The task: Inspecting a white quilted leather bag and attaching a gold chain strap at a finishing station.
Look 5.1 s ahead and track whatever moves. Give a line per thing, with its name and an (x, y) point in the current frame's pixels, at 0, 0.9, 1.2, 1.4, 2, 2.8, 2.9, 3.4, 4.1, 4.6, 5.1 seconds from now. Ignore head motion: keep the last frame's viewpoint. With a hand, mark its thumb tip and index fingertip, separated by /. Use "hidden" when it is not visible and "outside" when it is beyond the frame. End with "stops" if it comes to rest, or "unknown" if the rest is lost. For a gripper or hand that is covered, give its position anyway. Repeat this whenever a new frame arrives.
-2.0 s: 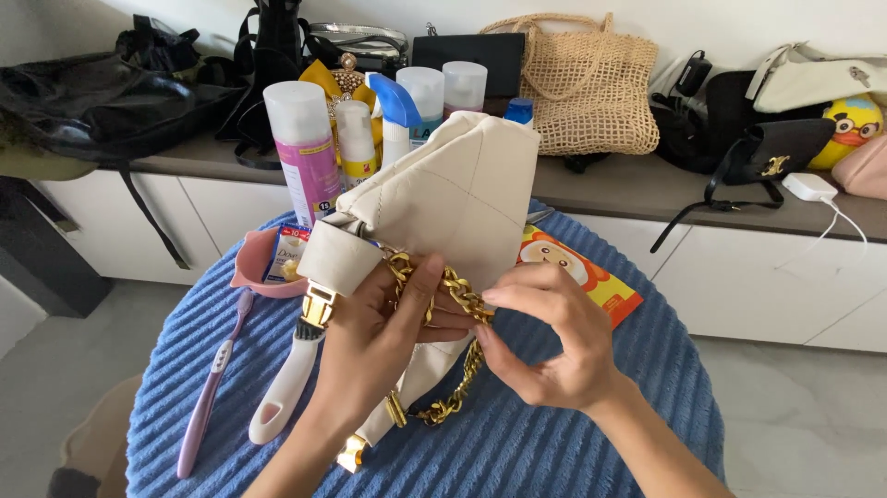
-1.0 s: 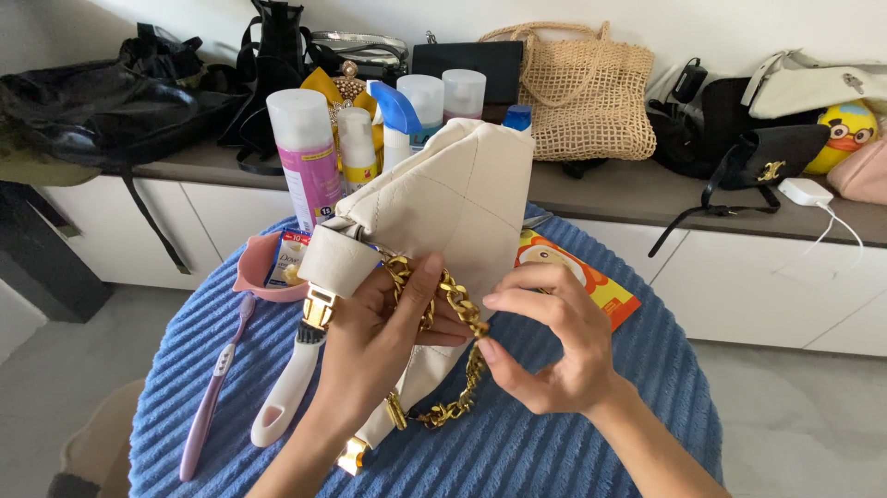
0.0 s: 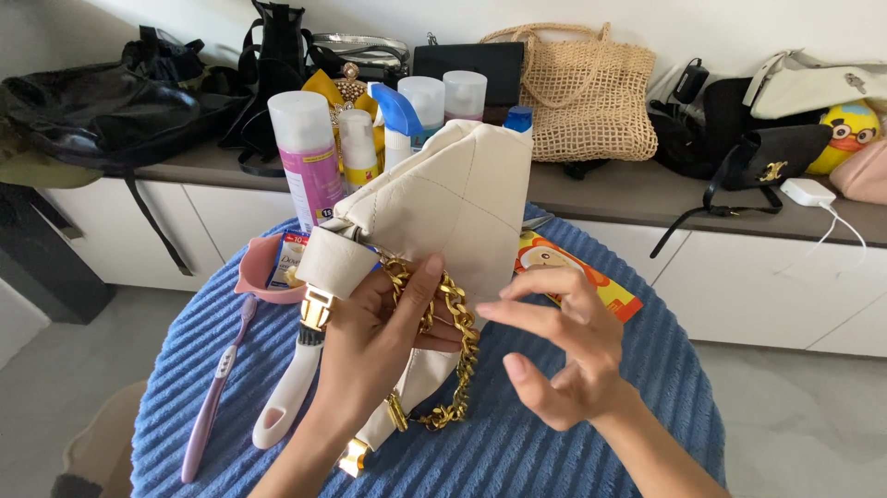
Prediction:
left hand: (436, 266)/(454, 300) (433, 265)/(449, 293) (433, 266)/(446, 299) (430, 265)/(450, 289) (433, 266)/(447, 293) (429, 263)/(441, 286) (430, 265)/(439, 290) (430, 266)/(441, 289) (440, 269)/(452, 287) (438, 266)/(452, 285) (446, 275)/(447, 308)
right hand: (516, 357)/(487, 315) (524, 359)/(479, 324) (520, 358)/(481, 313) (538, 358)/(490, 332) (511, 359)/(469, 320) (524, 363)/(480, 334) (528, 366)/(480, 325) (517, 365)/(482, 350) (526, 415)/(510, 339) (538, 410)/(532, 326) (532, 360)/(531, 310)

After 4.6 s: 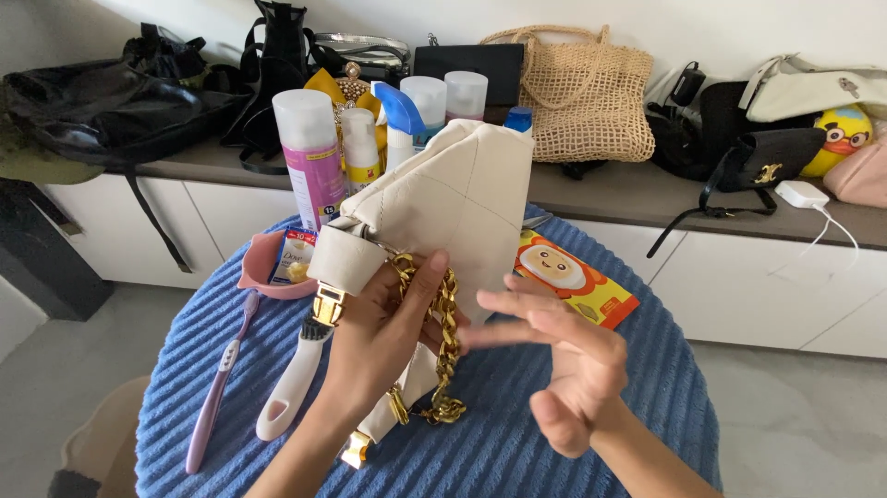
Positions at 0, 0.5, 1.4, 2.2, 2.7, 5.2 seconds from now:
white quilted bag with gold chain strap: (441, 225) (448, 226) (496, 253) (472, 246) (456, 243) (451, 289)
left hand: (441, 261)/(454, 280) (448, 270)/(449, 303) (474, 382)/(445, 378) (479, 352)/(481, 346) (485, 330)/(489, 330) (472, 423)/(472, 413)
right hand: (539, 399)/(533, 318) (533, 351)/(532, 304) (513, 407)/(526, 364) (519, 412)/(524, 369) (521, 409)/(525, 370) (517, 415)/(494, 403)

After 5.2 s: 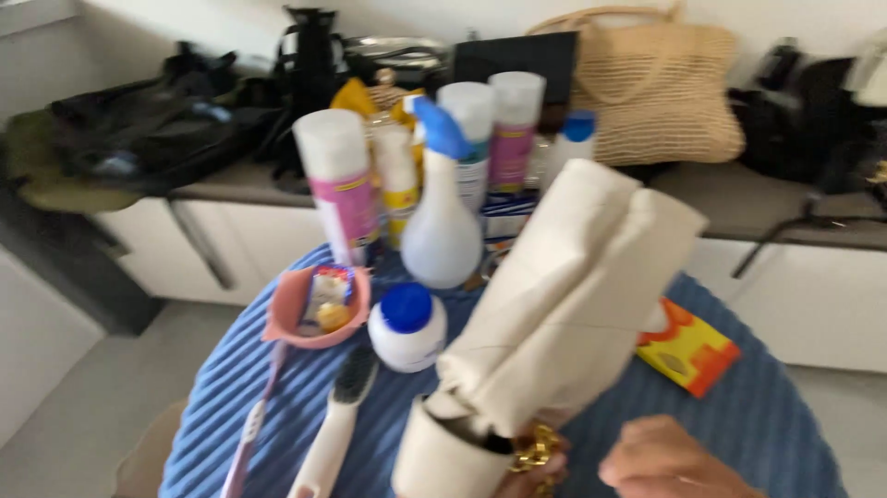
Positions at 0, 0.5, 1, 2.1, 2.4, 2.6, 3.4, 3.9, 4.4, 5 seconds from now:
white quilted bag with gold chain strap: (554, 311) (574, 288) (544, 274) (524, 264) (524, 267) (526, 267) (544, 276) (625, 323) (698, 372) hidden
left hand: (570, 472)/(570, 457) (603, 420)/(617, 430) (606, 408)/(633, 426) (588, 390)/(620, 414) (593, 391)/(625, 415) (604, 403)/(641, 405) (613, 418)/(666, 428) (793, 418)/(846, 417) outside unknown
right hand: outside/(620, 489) outside/(672, 496) outside/(634, 495) outside/(626, 489) outside/(647, 477) outside/(714, 386) (640, 488)/(768, 379) outside outside outside

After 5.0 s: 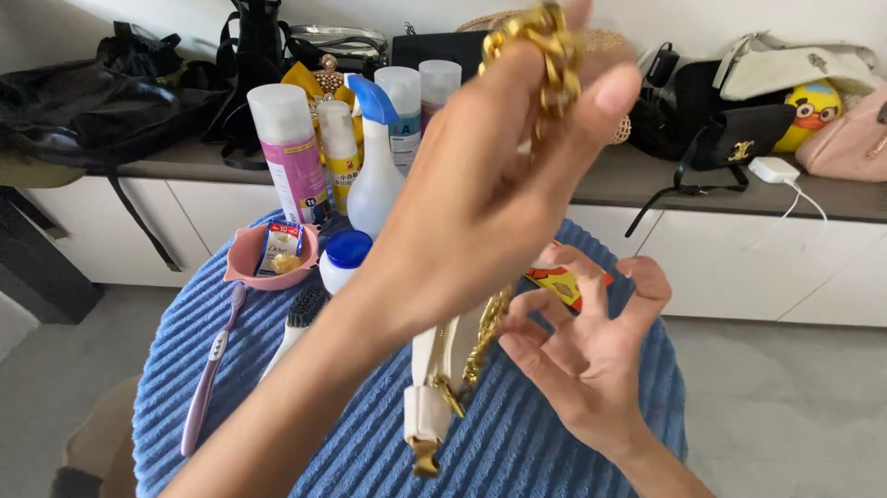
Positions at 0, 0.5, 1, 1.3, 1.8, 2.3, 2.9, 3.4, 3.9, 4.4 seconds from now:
white quilted bag with gold chain strap: (437, 346) (476, 279) (495, 351) (508, 353) (493, 356) (484, 360) (482, 355) stops
left hand: (621, 91)/(528, 144) (496, 57)/(499, 37) (422, 189)/(407, 217) (584, 262)/(558, 151) (636, 257)/(608, 246) (595, 228)/(584, 241) (585, 215)/(602, 221) (578, 214)/(614, 229) (570, 220)/(608, 234) (582, 229)/(564, 264)
right hand: (507, 348)/(601, 282) (747, 190)/outside (688, 96)/outside (661, 101)/outside (648, 187)/(697, 80) (636, 303)/(648, 260) (603, 270)/(625, 232) (607, 299)/(591, 256) (648, 305)/(596, 257) (636, 325)/(600, 262)

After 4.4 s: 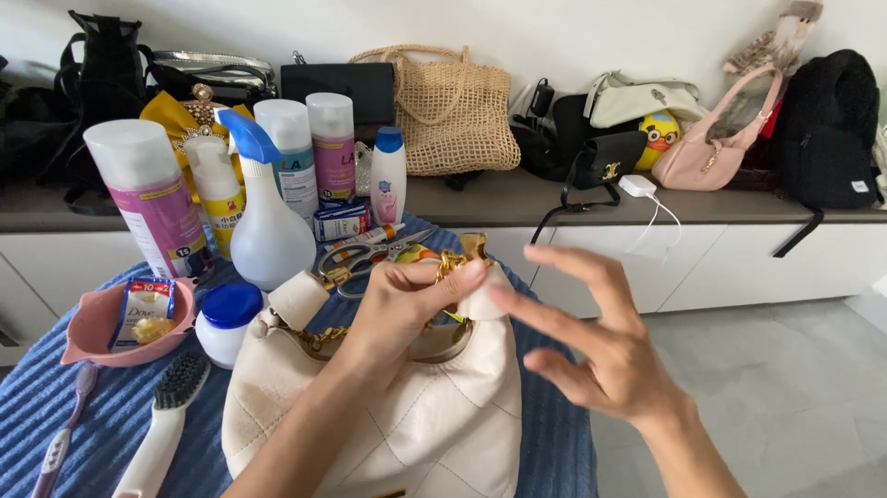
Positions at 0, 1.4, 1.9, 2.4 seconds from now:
left hand: (480, 270)/(467, 307) (479, 291)/(474, 294) (476, 276)/(479, 300) (478, 272)/(457, 317)
right hand: (536, 366)/(499, 304) (528, 351)/(500, 294) (516, 342)/(496, 290) (481, 367)/(486, 301)

